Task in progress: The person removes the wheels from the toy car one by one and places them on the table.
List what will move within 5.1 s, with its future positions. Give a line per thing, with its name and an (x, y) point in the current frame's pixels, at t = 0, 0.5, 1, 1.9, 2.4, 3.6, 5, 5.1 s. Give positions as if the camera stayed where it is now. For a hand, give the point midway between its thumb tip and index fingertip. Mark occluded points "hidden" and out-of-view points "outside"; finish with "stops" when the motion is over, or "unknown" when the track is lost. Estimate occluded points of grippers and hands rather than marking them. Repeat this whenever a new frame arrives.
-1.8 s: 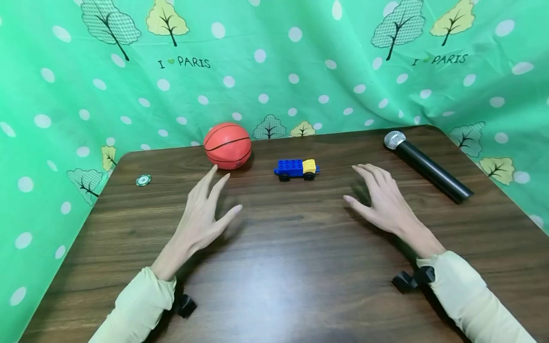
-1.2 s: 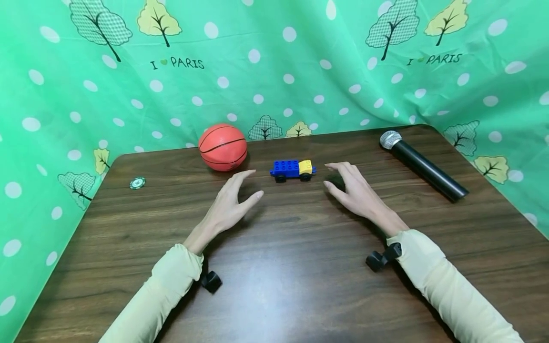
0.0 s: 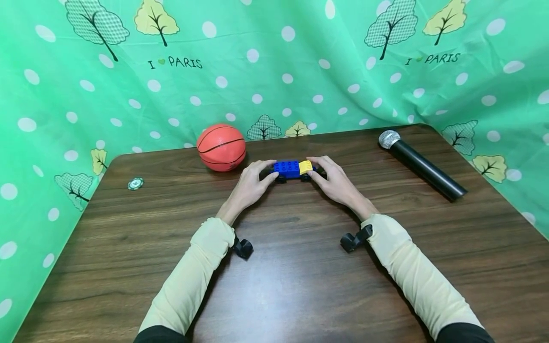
blue and yellow toy car: (293, 170) (293, 170) (291, 168) (282, 183) (279, 188) (286, 193) stops
small black toy wheel: (305, 178) (305, 179) (304, 176) (296, 189) (293, 184) hidden hidden hidden
small black toy wheel: (281, 180) (281, 181) (278, 178) (267, 197) (275, 206) (299, 207) hidden hidden
left hand: (285, 167) (286, 169) (282, 167) (282, 169) (290, 171) (292, 178) (297, 181) (298, 182)
right hand: (316, 165) (316, 166) (315, 165) (304, 176) (304, 170) (298, 169) (304, 171) (305, 171)

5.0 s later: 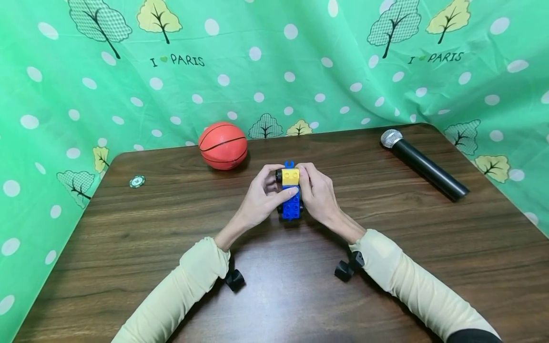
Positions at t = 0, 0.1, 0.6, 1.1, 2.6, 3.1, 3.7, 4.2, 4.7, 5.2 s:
blue and yellow toy car: (291, 191) (292, 192) (291, 193) (290, 194) (286, 193) (282, 190) stops
small black toy wheel: hidden hidden hidden hidden hidden (300, 168) (309, 168) (315, 165) stops
small black toy wheel: hidden hidden hidden (302, 209) (296, 209) (294, 205) stops
left hand: (299, 180) (300, 180) (300, 183) (298, 180) (294, 180) (289, 176) stops
right hand: (306, 170) (307, 170) (308, 172) (305, 172) (301, 175) (302, 165) (315, 167) (320, 164) stops

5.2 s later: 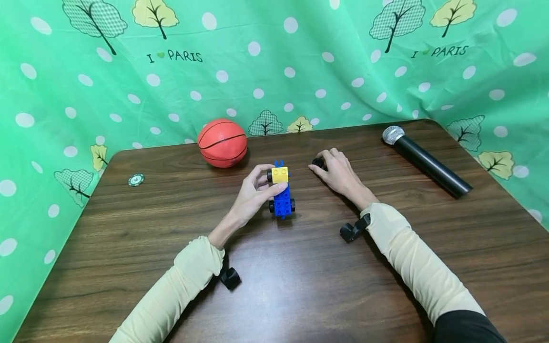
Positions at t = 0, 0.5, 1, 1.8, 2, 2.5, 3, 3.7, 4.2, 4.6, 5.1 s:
blue and yellow toy car: (281, 191) (281, 190) (280, 187) (279, 184) (283, 178) (283, 174) (282, 174) (284, 176) stops
small black toy wheel: (293, 205) (292, 204) (292, 199) (291, 197) (294, 193) (295, 190) hidden hidden hidden hidden hidden
right hand: (323, 162) (321, 166) (303, 189) (298, 192) (301, 189) (301, 184) (299, 184) (301, 186) (303, 184) (301, 187) (302, 191)

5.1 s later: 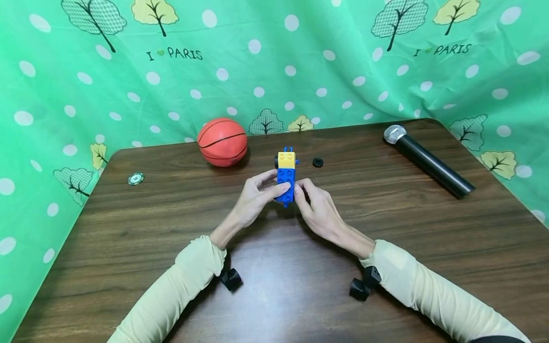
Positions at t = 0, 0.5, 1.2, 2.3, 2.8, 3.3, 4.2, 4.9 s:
small black toy wheel: hidden hidden (296, 191) (310, 179) (323, 171) (333, 164) stops
right hand: (302, 190) (300, 191) (302, 186) (316, 177) (330, 170) (339, 162) stops

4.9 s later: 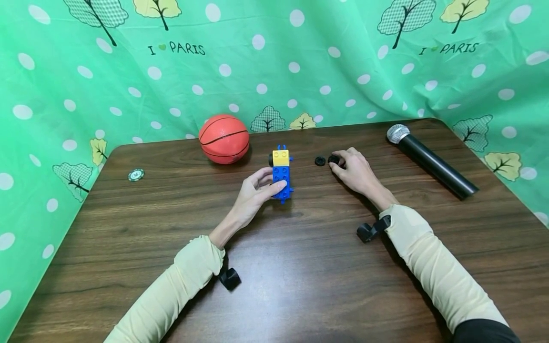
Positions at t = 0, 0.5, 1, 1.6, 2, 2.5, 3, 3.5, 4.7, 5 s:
blue and yellow toy car: (282, 174) (283, 175) (291, 188) (282, 181) (278, 185) (281, 191) (283, 192) (285, 194) stops
right hand: (342, 158) (347, 153) (312, 164) (306, 183) (298, 194) (305, 180) (302, 173) stops

